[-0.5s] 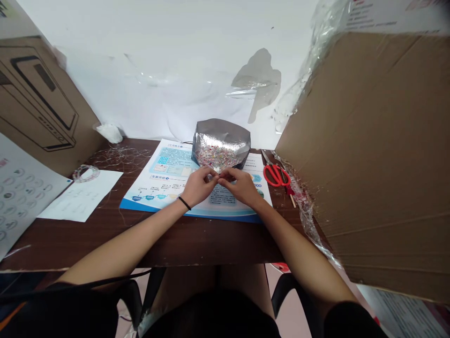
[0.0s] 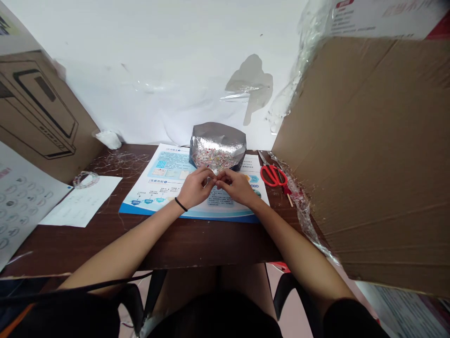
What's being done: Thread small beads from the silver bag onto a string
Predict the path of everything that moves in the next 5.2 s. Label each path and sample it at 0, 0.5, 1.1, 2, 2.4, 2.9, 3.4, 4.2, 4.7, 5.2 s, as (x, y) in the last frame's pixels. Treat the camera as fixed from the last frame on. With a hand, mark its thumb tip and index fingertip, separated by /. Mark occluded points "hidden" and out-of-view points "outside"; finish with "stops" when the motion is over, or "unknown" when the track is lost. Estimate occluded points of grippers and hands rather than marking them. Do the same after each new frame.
left hand: (215, 181)/(216, 183) (215, 166)/(216, 169) (220, 179)/(219, 178) stops
right hand: (216, 182)/(216, 182) (228, 173)/(225, 175) (229, 169)/(226, 171) (223, 175)/(221, 178) stops

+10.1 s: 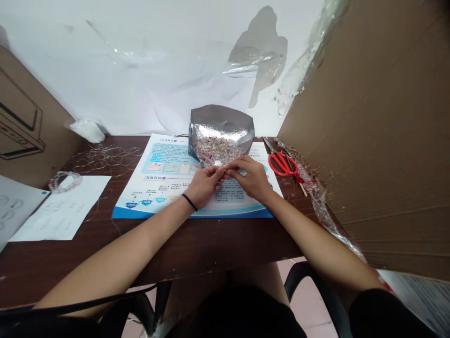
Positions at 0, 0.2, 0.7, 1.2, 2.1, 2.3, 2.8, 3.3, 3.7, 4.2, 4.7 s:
thin clear string with small beads: (225, 171) (224, 172) (207, 169) (202, 172) (213, 174) (214, 174) (229, 156) (235, 162) (236, 160) (227, 171) (227, 169)
left hand: (228, 167)/(227, 175) (225, 168)/(224, 177) (189, 150)/(194, 159) (167, 139)/(160, 141) (213, 175)/(210, 181) (213, 174)/(212, 181) (230, 158)/(232, 166) (228, 152)/(230, 156) (225, 158)/(225, 162) (220, 167)/(217, 165) (224, 171)/(225, 168)
right hand: (228, 170)/(226, 171) (226, 172)/(226, 173) (227, 172)/(227, 174) (227, 175)/(225, 176) (333, 128)/(326, 118) (331, 126)/(325, 118) (231, 161)/(226, 154) (240, 157)/(239, 160) (244, 151)/(241, 154) (237, 161)/(236, 161) (234, 166)/(232, 165)

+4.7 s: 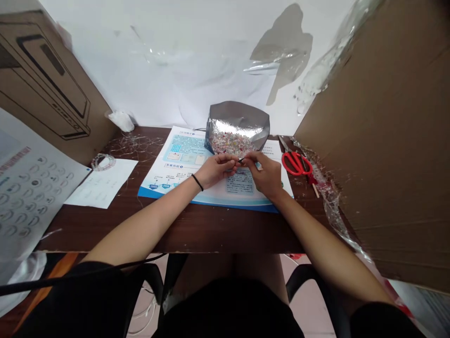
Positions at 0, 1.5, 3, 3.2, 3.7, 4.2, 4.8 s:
thin clear string with small beads: (239, 163) (240, 165) (237, 165) (228, 165) (214, 172) (213, 172) (237, 167)
left hand: (236, 165)/(237, 163) (237, 163)/(239, 165) (234, 156)/(232, 163) (211, 141)/(213, 148) (178, 135)/(178, 138) (174, 132)/(178, 138) (238, 165)/(236, 170)
right hand: (246, 161)/(244, 160) (244, 164)/(244, 166) (245, 165)/(243, 165) (247, 164)/(245, 164) (249, 165)/(246, 165) (249, 167)/(247, 169) (240, 170)/(237, 168)

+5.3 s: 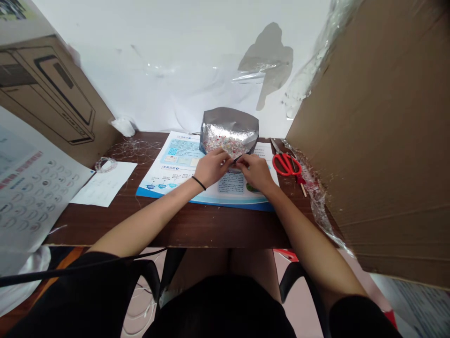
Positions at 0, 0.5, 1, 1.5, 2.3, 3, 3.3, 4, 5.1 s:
right hand: (239, 163)/(236, 165) (248, 158)/(244, 160) (240, 158)/(239, 161) (235, 163)/(235, 166) (232, 166)/(233, 169) (232, 167)/(233, 170) (233, 166)/(233, 169) (230, 166)/(230, 165) (230, 166)/(227, 166)

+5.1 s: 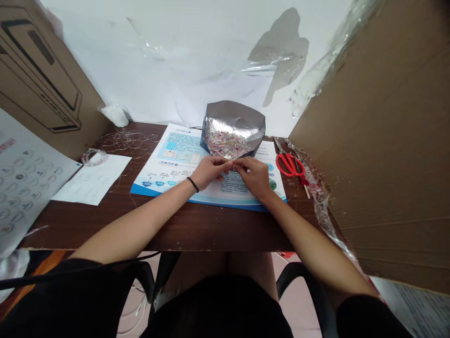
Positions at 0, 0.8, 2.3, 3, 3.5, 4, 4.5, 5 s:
thin clear string with small beads: (232, 166) (232, 165) (203, 170) (231, 164) (247, 160) (247, 160) (239, 161) (234, 163)
left hand: (234, 164)/(232, 168) (233, 163)/(231, 168) (158, 126)/(161, 131) (232, 164)/(229, 170) (232, 150)/(237, 153) (231, 149)/(232, 154) (233, 156)/(233, 157) (233, 166)/(233, 163)
right hand: (234, 165)/(231, 164) (235, 166)/(233, 166) (239, 169)/(237, 170) (231, 171)/(231, 162) (259, 151)/(255, 152) (258, 152)/(254, 153) (247, 156)/(244, 159) (241, 160)/(234, 162)

